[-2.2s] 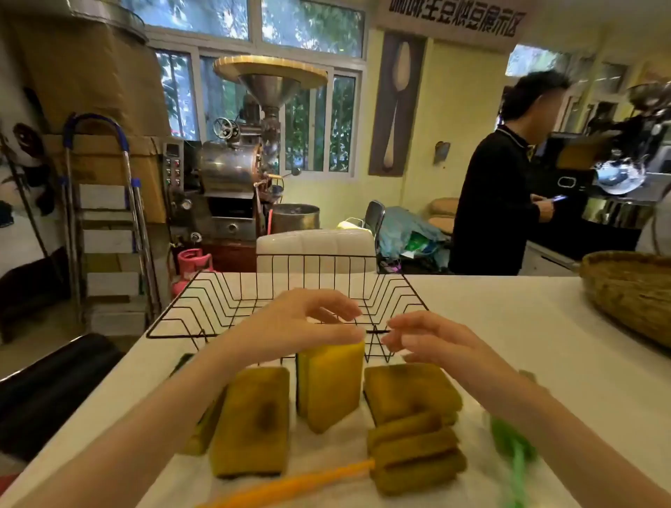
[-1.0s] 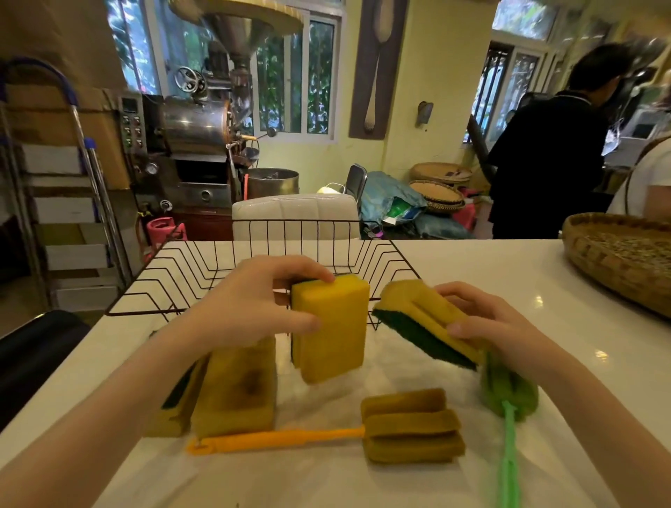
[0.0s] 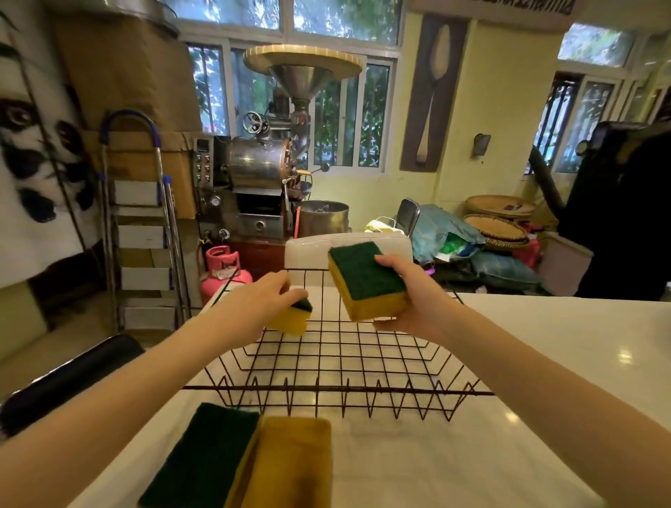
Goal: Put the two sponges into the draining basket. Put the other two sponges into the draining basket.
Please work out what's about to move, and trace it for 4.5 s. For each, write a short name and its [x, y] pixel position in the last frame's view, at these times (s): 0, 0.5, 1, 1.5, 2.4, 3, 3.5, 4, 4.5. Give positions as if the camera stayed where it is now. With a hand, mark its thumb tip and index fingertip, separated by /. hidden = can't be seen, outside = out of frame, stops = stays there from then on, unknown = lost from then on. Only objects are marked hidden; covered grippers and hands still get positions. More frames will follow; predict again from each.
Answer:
yellow and green sponge: [290, 315] [278, 329] [277, 331] [271, 332] stops
yellow and green sponge: [367, 281] [323, 319] [315, 326] [315, 332] stops
yellow and green sponge: [201, 461] [201, 461] [201, 461] [201, 461] [228, 445] [217, 451] [223, 469] [233, 469] [229, 472]
yellow and green sponge: [287, 463] [287, 463] [287, 463] [287, 463] [290, 451] [298, 421] [323, 427] [322, 438] [318, 447]
left hand: [269, 318]/[312, 282] [270, 347]/[291, 300] [266, 334]/[294, 305] [278, 337]/[295, 305] outside/[254, 457] outside/[244, 451] outside/[239, 475] outside/[255, 468] outside/[263, 466]
right hand: [372, 264]/[367, 273] [326, 303]/[333, 304] [318, 314]/[332, 314] [331, 287]/[329, 290] outside/[259, 449] [284, 475]/[281, 442] [316, 398]/[319, 489] [311, 450]/[338, 439] outside/[285, 472]

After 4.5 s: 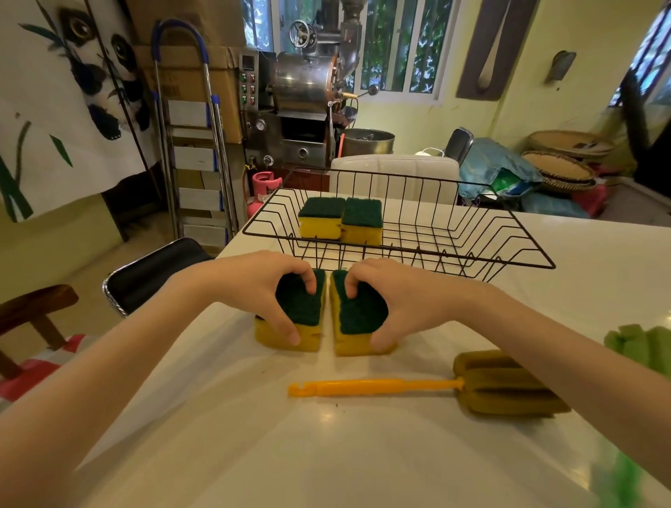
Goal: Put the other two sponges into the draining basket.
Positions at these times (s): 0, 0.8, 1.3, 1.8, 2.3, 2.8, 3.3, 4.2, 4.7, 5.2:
yellow and green sponge: [294, 309] [369, 201] [411, 205] [405, 224] stops
yellow and green sponge: [360, 312] [449, 216] [460, 201] [447, 227] [445, 235] [447, 233] [446, 232] [445, 230] [445, 224] [445, 224]
left hand: [305, 333]/[324, 292] [390, 205]/[407, 181] [423, 213]/[429, 189] [418, 231]/[422, 211] [422, 235]/[424, 215] [375, 211]/[387, 190] [331, 231]/[336, 210] [354, 231]/[354, 212] [476, 204]/[488, 166] [490, 405]/[517, 293]
right hand: [360, 342]/[341, 297] [461, 220]/[450, 182] [467, 212]/[461, 173] [452, 235]/[442, 205] [449, 243]/[436, 215] [442, 237]/[433, 212] [431, 240]/[433, 217] [430, 243]/[432, 218] [473, 219]/[479, 166] [498, 404]/[496, 287]

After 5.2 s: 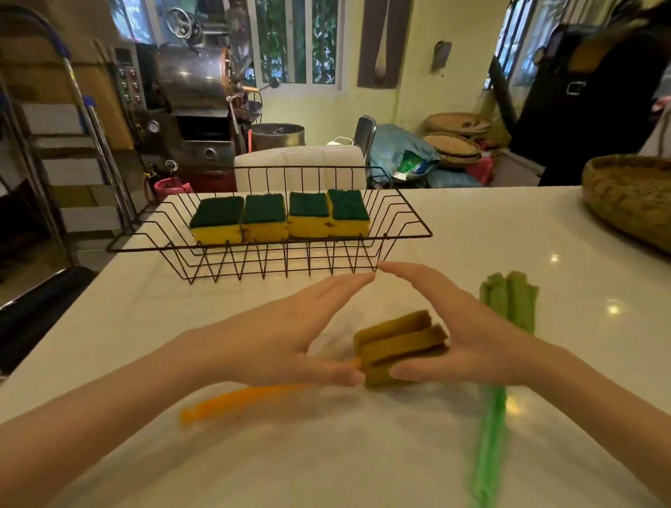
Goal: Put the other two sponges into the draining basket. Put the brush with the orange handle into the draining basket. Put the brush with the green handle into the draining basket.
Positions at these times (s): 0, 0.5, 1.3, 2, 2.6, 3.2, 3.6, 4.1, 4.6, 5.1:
orange-handled sponge brush: [360, 362] [359, 359] [337, 194] [320, 237] [322, 243] stops
green-handled sponge brush: [503, 335] [503, 335] [503, 335] [503, 335] [503, 335] [503, 335] [503, 335] [496, 340] [448, 231] [336, 183]
left hand: [375, 379]/[389, 267] [333, 385]/[359, 343] [286, 199]/[301, 185] [276, 236]/[282, 237] [275, 240]/[273, 246] [404, 259]/[417, 228] [522, 401]/[547, 337] [511, 423]/[523, 364] [408, 261]/[430, 261] [286, 194]/[296, 199]
right hand: [385, 375]/[371, 265] [392, 382]/[369, 319] [363, 218]/[359, 161] [340, 244]/[336, 217] [336, 244]/[342, 225] [394, 209]/[391, 170] [480, 263]/[509, 224] [490, 284]/[499, 293] [490, 166]/[483, 173] [376, 133]/[382, 128]

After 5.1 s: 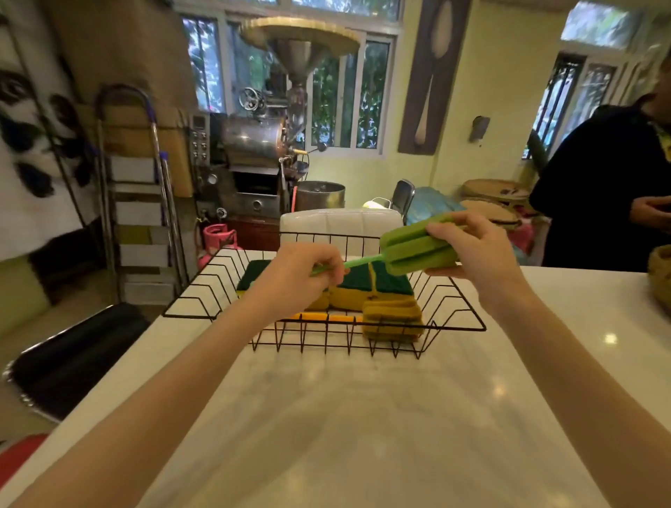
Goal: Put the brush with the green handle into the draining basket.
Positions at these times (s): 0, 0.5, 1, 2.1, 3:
green-handled sponge brush: [382, 257] [365, 247] [356, 223] [292, 272] [286, 330]
left hand: [337, 271]/[347, 280] [315, 252]/[325, 240] [322, 243]/[328, 234] [279, 286]/[296, 245] [263, 314]/[277, 304]
right hand: [430, 220]/[436, 215] [408, 221]/[413, 213] [398, 213]/[421, 171] [365, 279]/[353, 278] [353, 295]/[347, 318]

